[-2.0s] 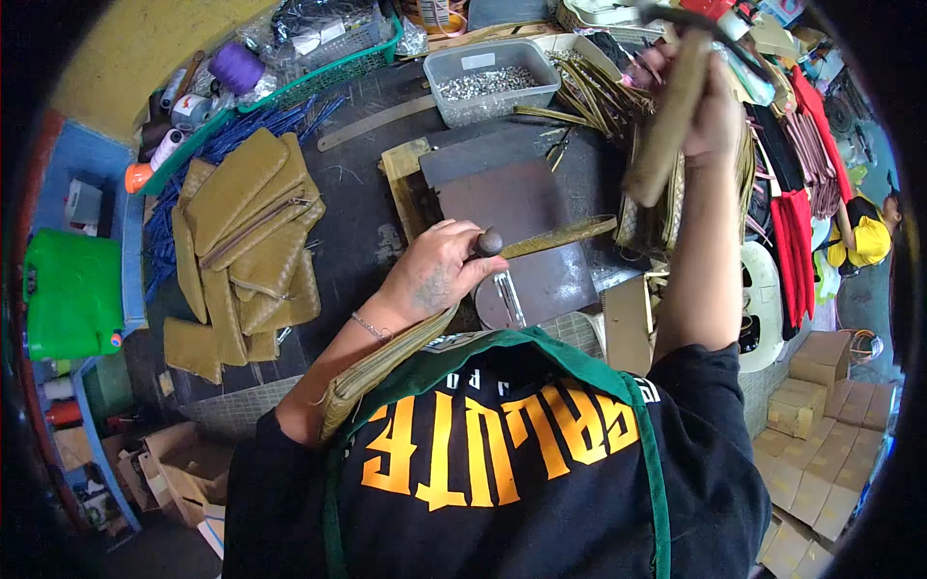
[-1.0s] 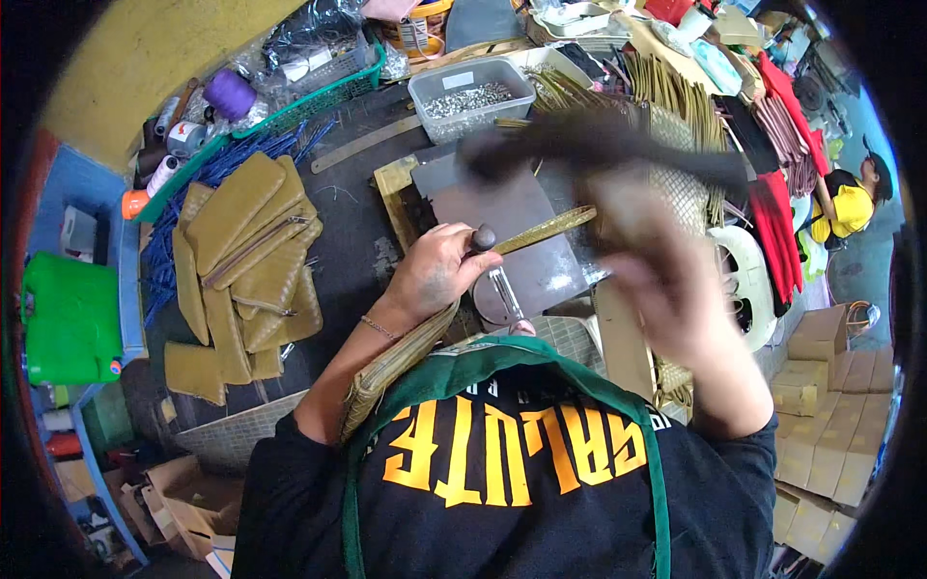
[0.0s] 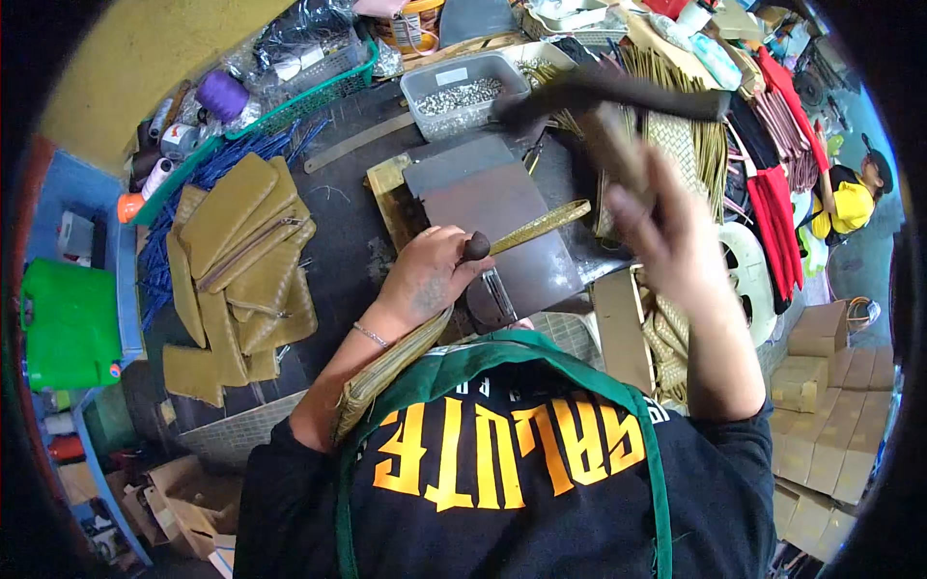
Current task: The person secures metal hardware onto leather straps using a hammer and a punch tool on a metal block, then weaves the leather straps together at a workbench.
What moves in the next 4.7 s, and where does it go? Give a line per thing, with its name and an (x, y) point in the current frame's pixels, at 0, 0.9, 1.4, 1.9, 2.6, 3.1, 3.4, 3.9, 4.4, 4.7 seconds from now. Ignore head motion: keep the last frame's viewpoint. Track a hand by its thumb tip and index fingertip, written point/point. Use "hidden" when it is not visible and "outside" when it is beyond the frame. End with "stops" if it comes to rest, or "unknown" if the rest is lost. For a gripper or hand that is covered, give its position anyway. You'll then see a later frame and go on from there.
wooden-handled hammer: (608, 133) (563, 156) stops
metal punch tool: (475, 249) (432, 236) (422, 260) (427, 243) (407, 231) (391, 230) (411, 215) (444, 190) (412, 264) (392, 280)
olive woven pouch with strap: (391, 366) (385, 363) (381, 383) (382, 387) (367, 375) (387, 364) (529, 362) (694, 334) hidden hidden
olive woven pouch with strap: (674, 152) (674, 152) (674, 152) (674, 152) (674, 152) (674, 152) (674, 152) (674, 152) (681, 171) (696, 164)
left hand: (483, 264)/(471, 254) (449, 251)/(444, 257) (453, 272)/(446, 269) (464, 267)/(444, 274) (443, 255)/(414, 264) (434, 279)/(436, 279) (575, 258)/(576, 239) (453, 168)/(468, 191) (431, 267)/(438, 261) (411, 285)/(415, 279)
right hand: (604, 196)/(623, 152) (500, 275)/(498, 249) (494, 261)/(490, 242) (492, 263)/(491, 265) (476, 262)/(463, 242) (490, 273)/(483, 254) (618, 244)/(598, 210) (794, 291)/(780, 298) (611, 88)/(632, 92) (639, 84)/(647, 87)

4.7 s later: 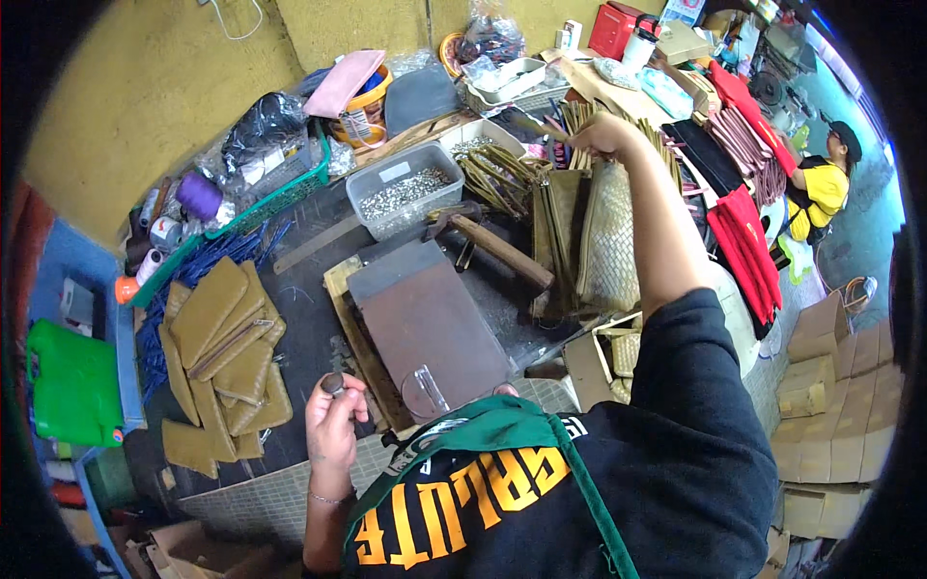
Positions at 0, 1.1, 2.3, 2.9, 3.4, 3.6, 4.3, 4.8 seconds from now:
metal punch tool: (336, 386) hidden (390, 364) (373, 359) (371, 352) (372, 342) (374, 351) (362, 332)
olive woven pouch with strap: (608, 239) (345, 406) (334, 464) (339, 458) (340, 460) (344, 456) (347, 466) (343, 458)
left hand: (352, 390)/(355, 384) (339, 410)/(338, 405) (401, 384)/(388, 370) (385, 378)/(374, 367) (390, 377)/(381, 374) (388, 368)/(376, 364) (393, 377)/(377, 373) (371, 346)/(379, 340)
right hand: (571, 147)/(582, 148) (426, 325)/(429, 322) (445, 362)/(429, 355) (444, 369)/(429, 358) (444, 376)/(425, 366) (441, 368)/(427, 358) (435, 376)/(411, 366) (434, 374)/(413, 366)

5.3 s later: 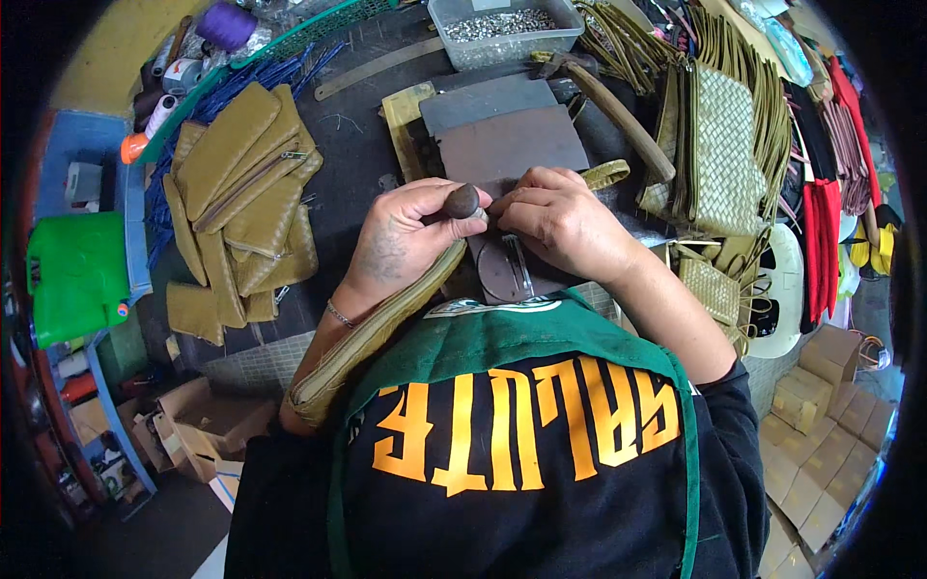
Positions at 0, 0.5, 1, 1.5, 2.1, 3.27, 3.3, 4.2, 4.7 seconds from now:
wooden-handled hammer: (616, 111) (616, 111) (616, 111) (616, 111) (616, 111) (621, 212) (602, 229) (741, 148) (624, 74)
metal punch tool: (459, 206) (487, 219) (474, 217) (470, 225) (477, 228) (483, 210) (488, 212) (491, 216) (446, 184)
left hand: (483, 224)/(483, 202) (493, 236)/(496, 213) (471, 239)/(467, 208) (474, 232)/(468, 211) (494, 244)/(491, 217) (510, 233)/(499, 218) (511, 234)/(500, 218) (509, 236)/(498, 217) (479, 204)/(481, 206)
right hand: (523, 236)/(507, 223) (514, 233)/(502, 203) (503, 227)/(466, 202) (505, 235)/(462, 209) (505, 240)/(466, 210) (633, 275)/(654, 204) (631, 276)/(651, 206) (691, 249)/(723, 167) (637, 112)/(651, 82)

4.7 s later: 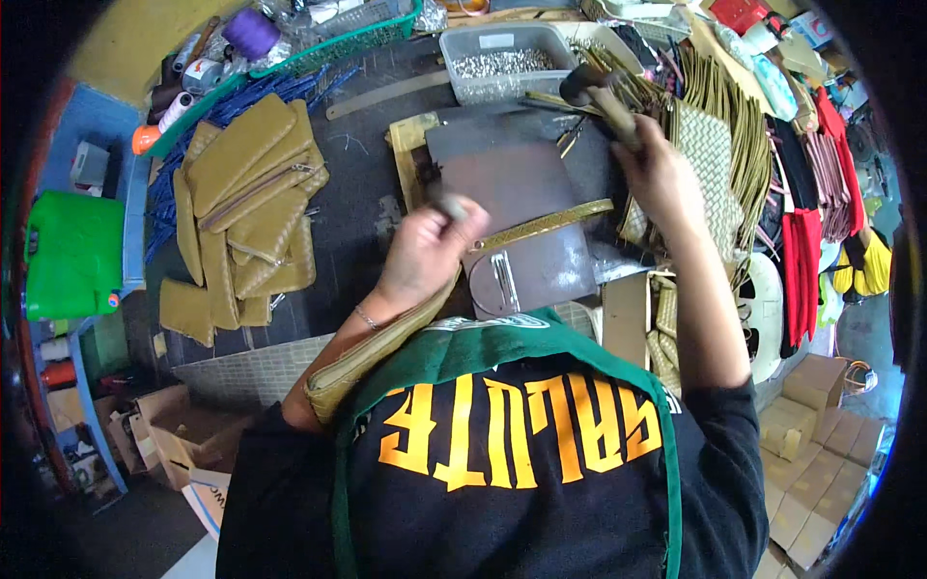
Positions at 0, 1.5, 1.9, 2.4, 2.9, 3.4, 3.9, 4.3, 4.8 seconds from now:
wooden-handled hammer: (614, 116) (608, 149) stops
metal punch tool: (449, 206) (425, 215) (437, 249) (433, 254) (436, 283) (428, 235) (410, 216) stops
olive woven pouch with strap: (377, 350) (365, 352) (362, 378) (361, 374) (356, 382) (370, 358) (372, 344) stops
left hand: (477, 225)/(478, 228) (455, 240)/(454, 238) (457, 254)/(459, 248) (456, 257)/(441, 265) (473, 275)/(433, 285) (459, 249)/(456, 256) (447, 233)/(439, 243) (442, 234)/(440, 240) (435, 229)/(439, 232)
right hand: (623, 150)/(638, 123) (506, 238)/(510, 221) (514, 244)/(521, 246) (498, 262)/(506, 238) (517, 263)/(505, 253) (488, 252)/(490, 235) (491, 229)/(489, 224) (490, 225)/(488, 216) (484, 225)/(485, 216)

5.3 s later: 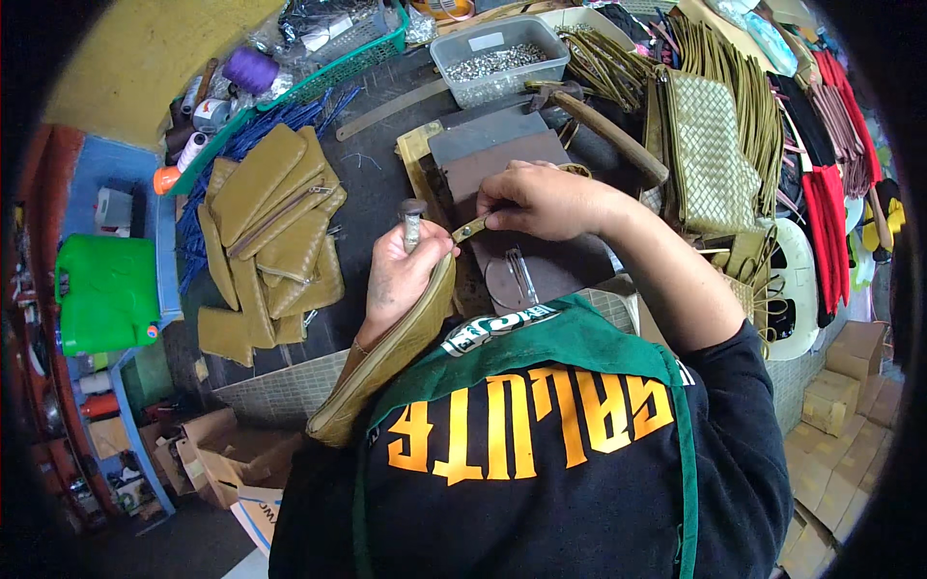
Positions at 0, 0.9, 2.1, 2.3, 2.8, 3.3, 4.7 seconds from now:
metal punch tool: (411, 227) (397, 233) (463, 208) (333, 149) (337, 188) (375, 283) (341, 208)
olive woven pouch with strap: (388, 352) (385, 359) (417, 340) (627, 305) (766, 357) hidden hidden
olive woven pouch with strap: (707, 153) (707, 153) (707, 153) (707, 153) (707, 153) (682, 168) (393, 320)
left hand: (444, 242)/(440, 251) (450, 240)/(428, 264) (508, 221)/(487, 238) (386, 140)/(391, 128) (367, 169)/(371, 169) (420, 267)/(400, 291) (380, 230)/(371, 242)
right hand: (493, 229)/(489, 216) (510, 225)/(491, 211) (544, 229)/(527, 221) (751, 247)/(726, 218) (796, 282)/(804, 277) (640, 73)/(651, 68) (414, 138)/(420, 146)

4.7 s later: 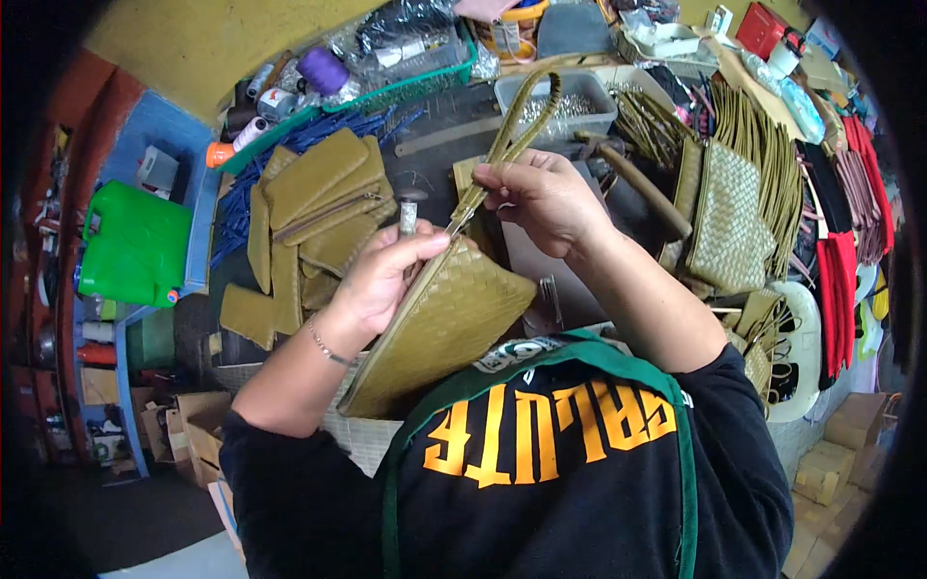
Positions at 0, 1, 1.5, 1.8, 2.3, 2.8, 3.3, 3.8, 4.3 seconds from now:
metal punch tool: (408, 216) (417, 289) (503, 251) (495, 264) (493, 257) (496, 253) (495, 255) (498, 256) (499, 245)
olive woven pouch with strap: (435, 326) (432, 322) (468, 314) (463, 325) (459, 333) stops
left hand: (440, 242)/(429, 251) (415, 323)/(400, 308) (512, 283)/(501, 276) (496, 293)/(482, 291) (513, 293)/(491, 289) (516, 292)/(487, 283) (518, 289)/(490, 288) (515, 283)/(491, 286) (516, 278)/(492, 276)
right hand: (482, 168)/(486, 176) (564, 246)/(563, 248) (565, 258)/(564, 255) (555, 265)/(558, 264) (598, 292)/(612, 278) (560, 284)/(546, 269) (548, 291)/(538, 277) (544, 278)/(536, 265) (543, 272)/(533, 260)

